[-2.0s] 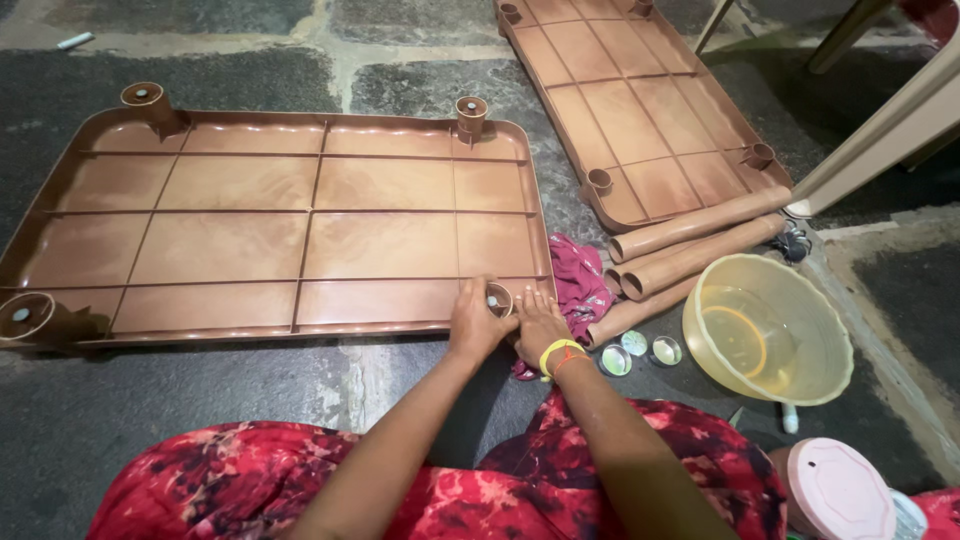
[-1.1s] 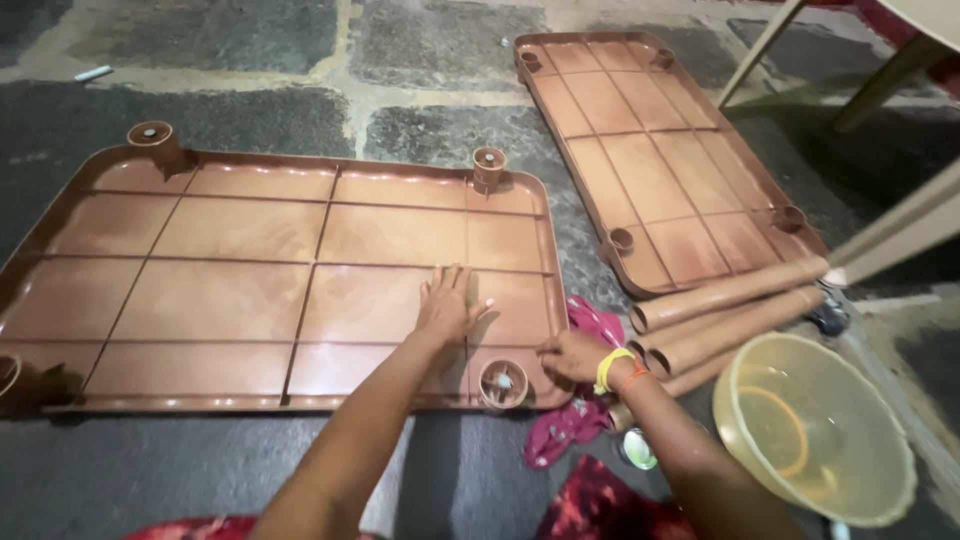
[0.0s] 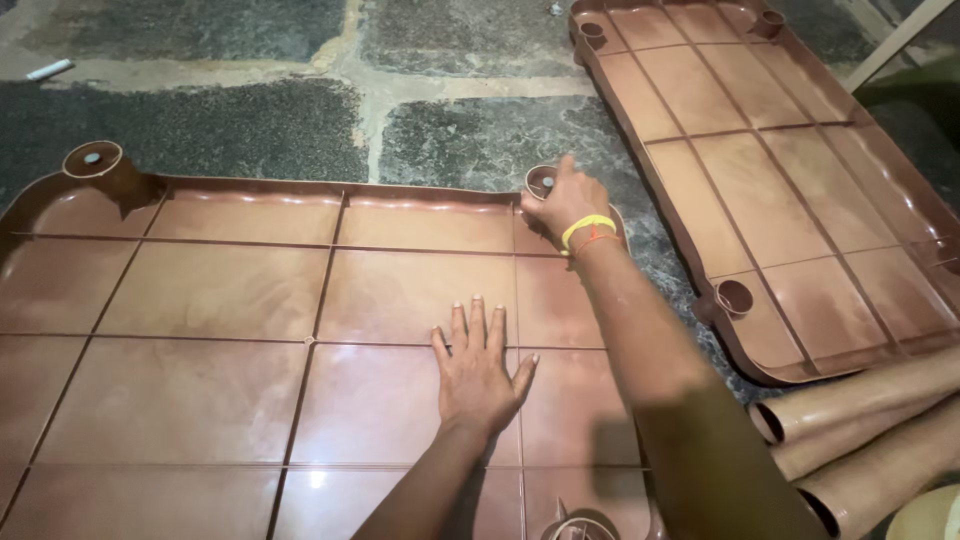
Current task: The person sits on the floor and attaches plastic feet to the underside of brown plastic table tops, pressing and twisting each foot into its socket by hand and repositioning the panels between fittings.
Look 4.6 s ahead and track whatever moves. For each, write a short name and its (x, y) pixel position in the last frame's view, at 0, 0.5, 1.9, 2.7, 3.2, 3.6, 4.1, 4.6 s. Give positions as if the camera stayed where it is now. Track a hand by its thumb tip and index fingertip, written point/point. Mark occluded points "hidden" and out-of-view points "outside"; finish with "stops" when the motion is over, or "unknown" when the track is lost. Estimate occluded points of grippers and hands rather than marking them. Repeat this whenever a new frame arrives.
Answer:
right hand: (525, 197)/(560, 173) (522, 199)/(521, 172) (528, 204)/(557, 168) (533, 204)/(560, 151) (518, 204)/(557, 152) (519, 197)/(556, 169) (513, 260)/(537, 222) (506, 374)/(513, 325)

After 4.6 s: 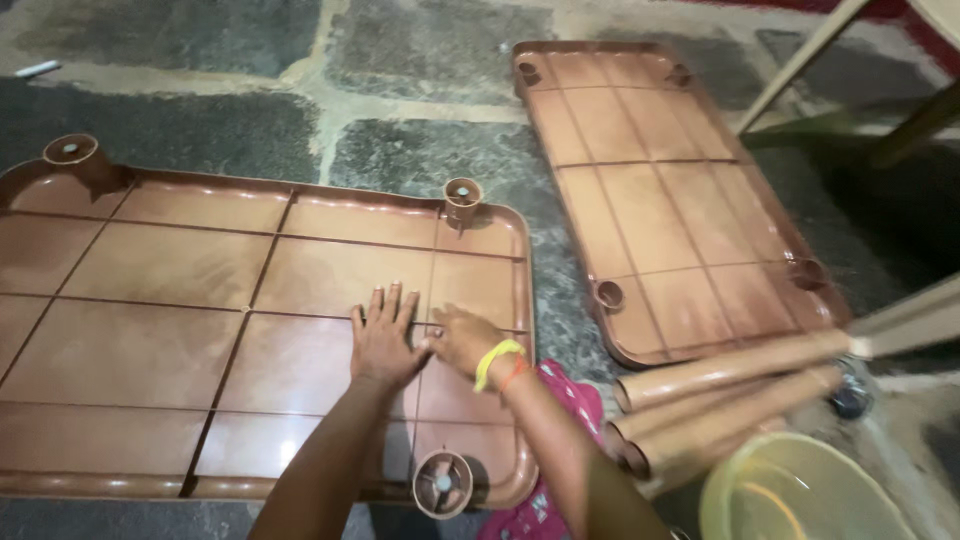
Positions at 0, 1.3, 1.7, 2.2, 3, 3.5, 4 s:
short brown plastic foot: (442, 483) (442, 483) (468, 471) (473, 469) (467, 469) (464, 466) (464, 460)
left hand: (434, 338)/(412, 290) (394, 393)/(358, 342) (499, 485)/(463, 434) (480, 510)/(481, 452) (487, 491)/(461, 432) (481, 511)/(471, 446) (487, 482)/(461, 436)
right hand: (424, 345)/(435, 308) outside/(455, 470) (494, 502)/(513, 443) stops

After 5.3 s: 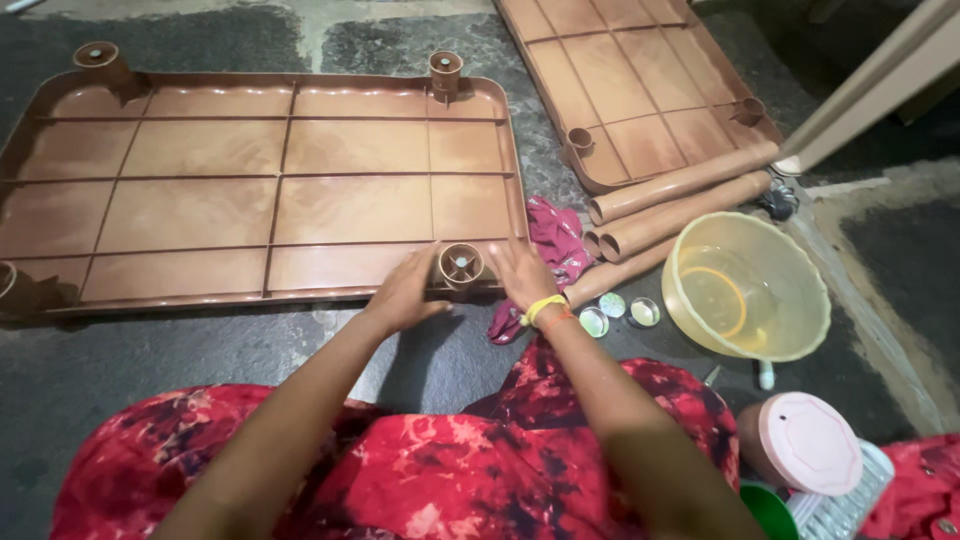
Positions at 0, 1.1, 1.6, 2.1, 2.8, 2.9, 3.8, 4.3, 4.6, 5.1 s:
brown ribbed plastic table top with feet: (281, 175) (268, 178) (323, 154) (299, 150) (332, 142) (332, 142) (332, 142) (332, 142) (330, 148) (340, 188)
short brown plastic foot: (461, 264) (448, 264) (519, 185) (514, 204) stops
short brown plastic foot: (10, 288) (10, 288) (10, 288) (10, 288) (32, 276) (36, 276) (60, 267) (89, 283) stops
left hand: (448, 310)/(436, 242) (383, 302)/(385, 279) (271, 271)/(215, 245) (26, 277)/(57, 289) (97, 287)/(91, 286) (97, 292)/(87, 290) (103, 298)/(88, 294) (103, 263)/(38, 254) (270, 283)/(282, 266) (271, 341)/(270, 337)
right hand: (487, 257)/(498, 249) (430, 268)/(451, 243) (509, 205)/(529, 185) (418, 196)/(420, 165) (126, 303)/(102, 285) (123, 303)/(103, 285) (99, 298)/(86, 249) (181, 319)/(153, 262) (327, 286)/(319, 260) (401, 301)/(402, 302)

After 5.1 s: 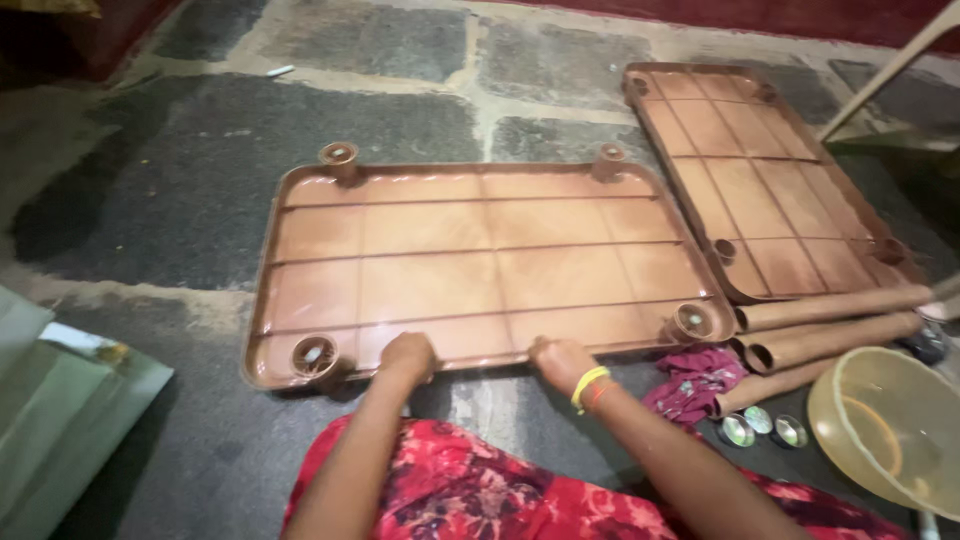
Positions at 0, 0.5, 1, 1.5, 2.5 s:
brown ribbed plastic table top with feet: (495, 251) (479, 263) (468, 268) stops
short brown plastic foot: (607, 160) (607, 160) (587, 158) stops
left hand: (428, 370)/(423, 367) (526, 273)/(523, 259) (566, 235)/(539, 209) stops
right hand: (542, 358)/(540, 359) (538, 329)/(541, 326) (564, 195)/(570, 160) (568, 172)/(574, 159) (565, 167)/(604, 153)

